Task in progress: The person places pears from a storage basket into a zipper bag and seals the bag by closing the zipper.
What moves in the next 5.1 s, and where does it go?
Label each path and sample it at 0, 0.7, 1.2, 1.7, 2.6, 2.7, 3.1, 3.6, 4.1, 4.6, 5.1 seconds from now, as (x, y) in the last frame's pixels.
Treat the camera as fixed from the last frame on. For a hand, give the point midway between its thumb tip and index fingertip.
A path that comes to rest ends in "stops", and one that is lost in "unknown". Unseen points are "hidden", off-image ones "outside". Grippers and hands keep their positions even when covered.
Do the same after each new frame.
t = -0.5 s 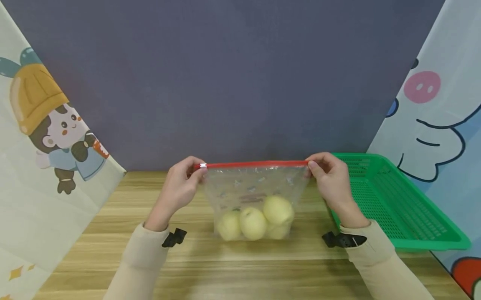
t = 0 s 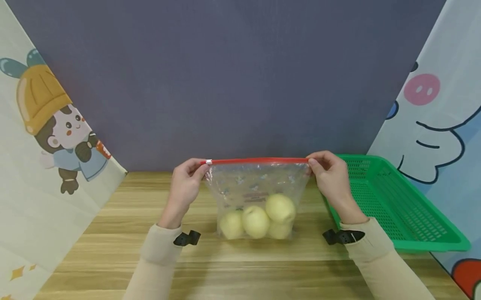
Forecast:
right hand: (310, 160) (300, 154) (258, 153) (227, 155) (213, 163) (213, 163) (217, 164) (221, 166) (227, 167) (230, 167) (234, 167)

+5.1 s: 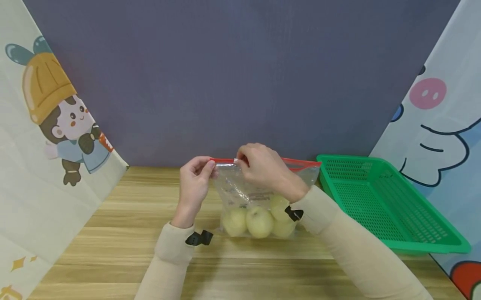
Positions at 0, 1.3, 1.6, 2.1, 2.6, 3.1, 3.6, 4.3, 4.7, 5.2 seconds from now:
clear zipper bag of pears: (260, 197) (261, 196) (261, 197) (261, 197) (261, 198) (262, 197) (266, 197) (271, 185) (269, 190) (269, 190)
left hand: (216, 162) (217, 162) (217, 162) (216, 162) (216, 161) (217, 162) (220, 161) (225, 154) stops
right hand: (239, 163) (250, 162) (253, 162) (258, 162) (263, 162) (271, 162) (279, 162) (290, 151) (294, 155) (298, 157)

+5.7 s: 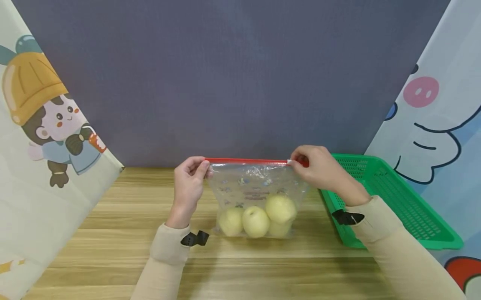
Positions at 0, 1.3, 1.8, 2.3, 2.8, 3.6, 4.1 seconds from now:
clear zipper bag of pears: (256, 197) (257, 198) (260, 195) (257, 199) (256, 195) (259, 170) hidden
left hand: (211, 162) (210, 163) (212, 162) (209, 163) (208, 158) (216, 145) unknown
right hand: (293, 164) (309, 165) (313, 162) (307, 167) (301, 160) (301, 149) unknown

